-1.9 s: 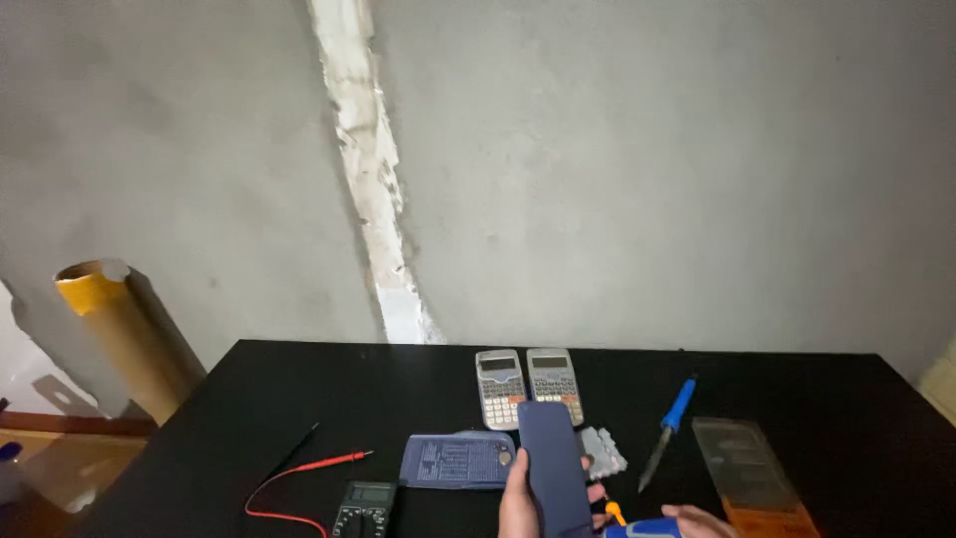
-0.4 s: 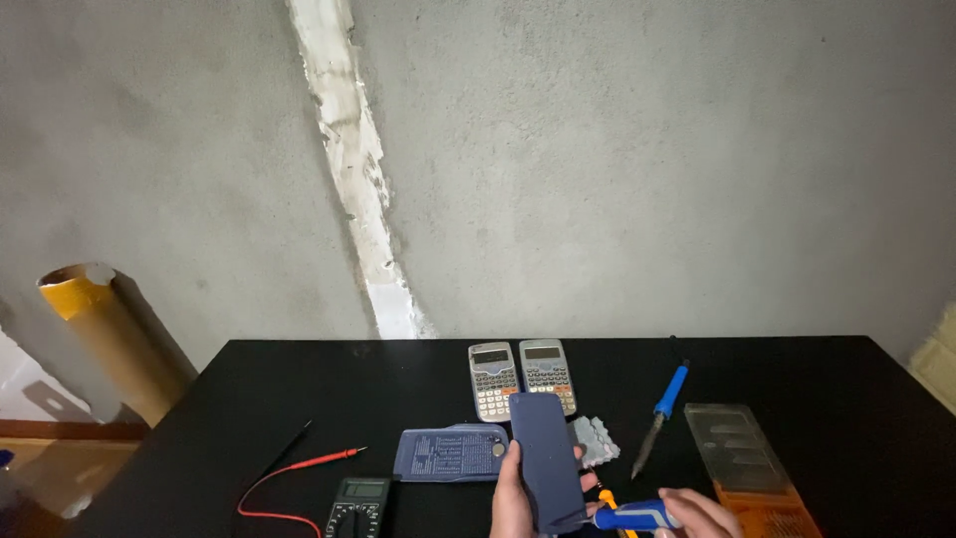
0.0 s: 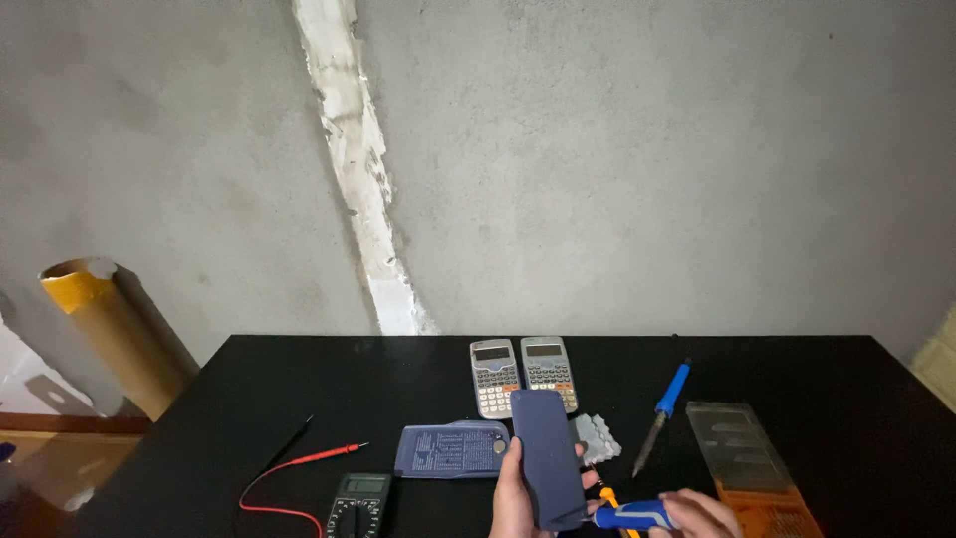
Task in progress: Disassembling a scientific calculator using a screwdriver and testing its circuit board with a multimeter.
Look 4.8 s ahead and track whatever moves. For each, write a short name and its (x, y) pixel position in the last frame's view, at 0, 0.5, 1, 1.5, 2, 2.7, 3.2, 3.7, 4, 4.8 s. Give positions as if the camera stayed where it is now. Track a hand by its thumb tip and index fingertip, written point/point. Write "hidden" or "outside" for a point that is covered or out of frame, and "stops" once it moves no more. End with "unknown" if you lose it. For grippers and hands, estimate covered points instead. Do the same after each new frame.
right hand: (653, 532)/(663, 507) (659, 525)/(667, 509) (669, 531)/(679, 501) outside/(669, 510) (663, 531)/(672, 514) outside/(672, 512) (666, 535)/(677, 508) outside/(681, 513) (664, 534)/(687, 506) outside/(672, 505)

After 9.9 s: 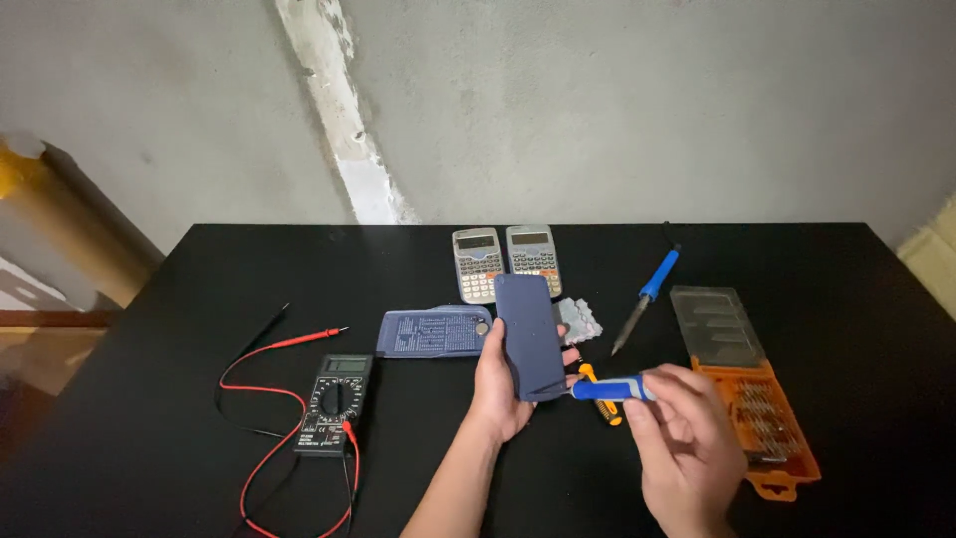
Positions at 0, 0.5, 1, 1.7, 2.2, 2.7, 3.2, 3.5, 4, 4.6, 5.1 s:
right hand: (630, 411)/(650, 377) (633, 410)/(651, 381) (634, 410)/(651, 378) (637, 411)/(657, 388) (633, 414)/(652, 383) (634, 411)/(653, 378) (634, 410)/(655, 375) (635, 409)/(653, 376) (629, 416)/(654, 381) (638, 421)/(659, 389) (634, 430)/(663, 390)

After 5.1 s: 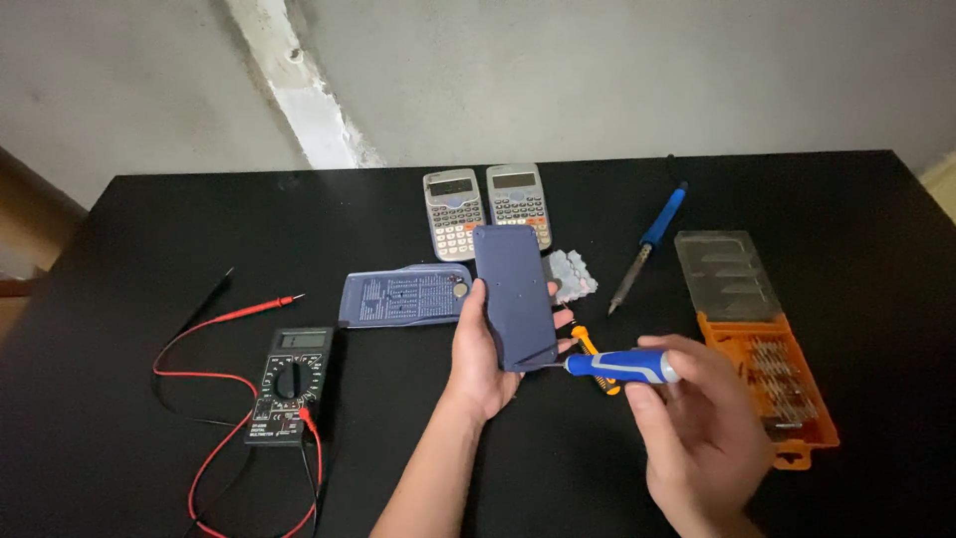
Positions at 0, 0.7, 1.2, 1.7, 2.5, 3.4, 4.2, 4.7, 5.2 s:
dark blue calculator body: (515, 297) (516, 297) (517, 298) (517, 296) (520, 299) (548, 309) (555, 297) (555, 315) (540, 290)
blue and gray screwdriver: (606, 365) (607, 362) (608, 362) (613, 359) (657, 327) (447, 251) (442, 250) (449, 269) (431, 305)
left hand: (477, 283)/(531, 268) (477, 283)/(532, 268) (478, 283)/(531, 268) (478, 283)/(533, 266) (482, 283)/(533, 268) (527, 297)/(541, 291) (469, 342)/(479, 335) (464, 348)/(472, 341) (512, 303)/(514, 298)
right hand: (635, 396)/(671, 354) (641, 387)/(672, 355) (644, 391)/(669, 353) (639, 390)/(678, 343) (674, 341)/(727, 280) (459, 228)/(478, 207) (449, 243)/(449, 211) (466, 280)/(442, 253) (468, 321)/(447, 327)

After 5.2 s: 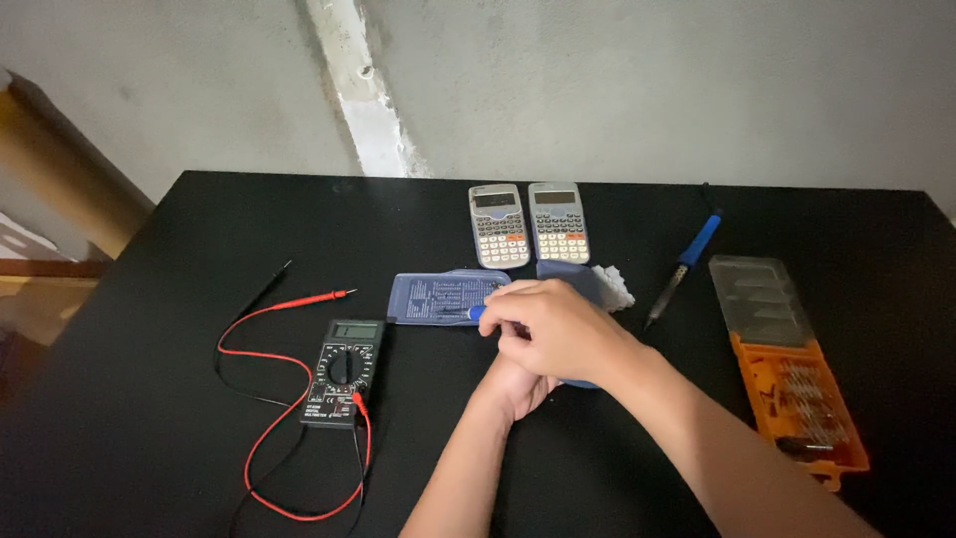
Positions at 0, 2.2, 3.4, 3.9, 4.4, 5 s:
dark blue calculator body: (577, 306) (570, 340) stops
blue and gray screwdriver: (480, 312) (692, 349) (682, 355) (682, 364) (680, 373) (675, 359)
right hand: (513, 329)/(494, 334) (714, 355)/(729, 329) (702, 360)/(717, 333) (692, 361)/(716, 340) (703, 376)/(721, 349) (694, 359)/(711, 333)

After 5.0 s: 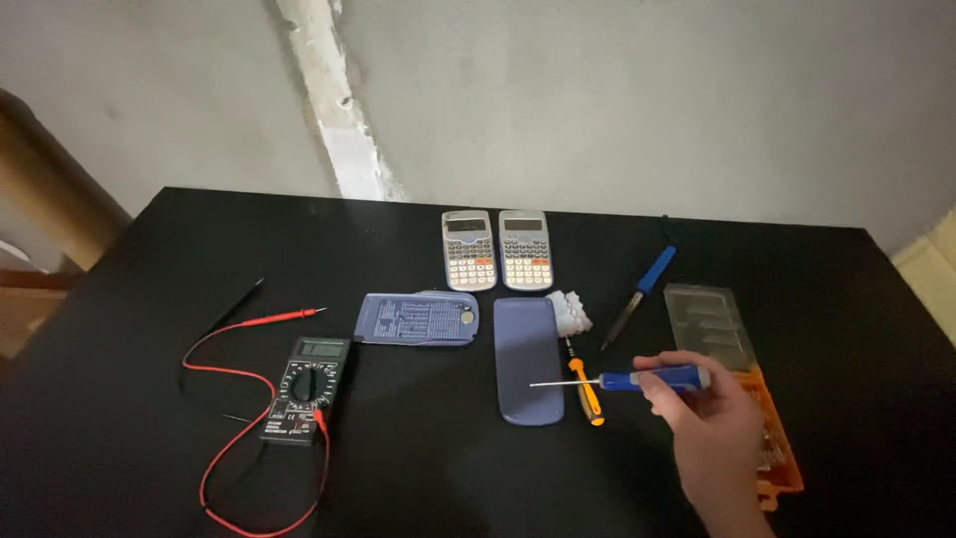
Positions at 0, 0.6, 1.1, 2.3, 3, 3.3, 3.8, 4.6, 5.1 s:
dark blue calculator body: (529, 360) (529, 360) (529, 360) (524, 338) stops
blue and gray screwdriver: (629, 381) (633, 380) (663, 382) (644, 382) (640, 389) (633, 400) (617, 416) (620, 406) (626, 404)
left hand: (141, 389)/(152, 335) (337, 409)/(345, 339) (535, 402)/(471, 340) (537, 379)/(533, 322) (533, 383)/(535, 331) (537, 379)/(537, 332) (536, 377)/(533, 329) (540, 375)/(540, 336) (536, 377)/(537, 339)
right hand: (646, 381)/(662, 356) (657, 385)/(672, 360) (698, 367)/(707, 333) (669, 368)/(699, 322) (660, 380)/(695, 333) (640, 408)/(686, 347) (621, 435)/(660, 405) (641, 425)/(653, 387) (648, 421)/(659, 380)

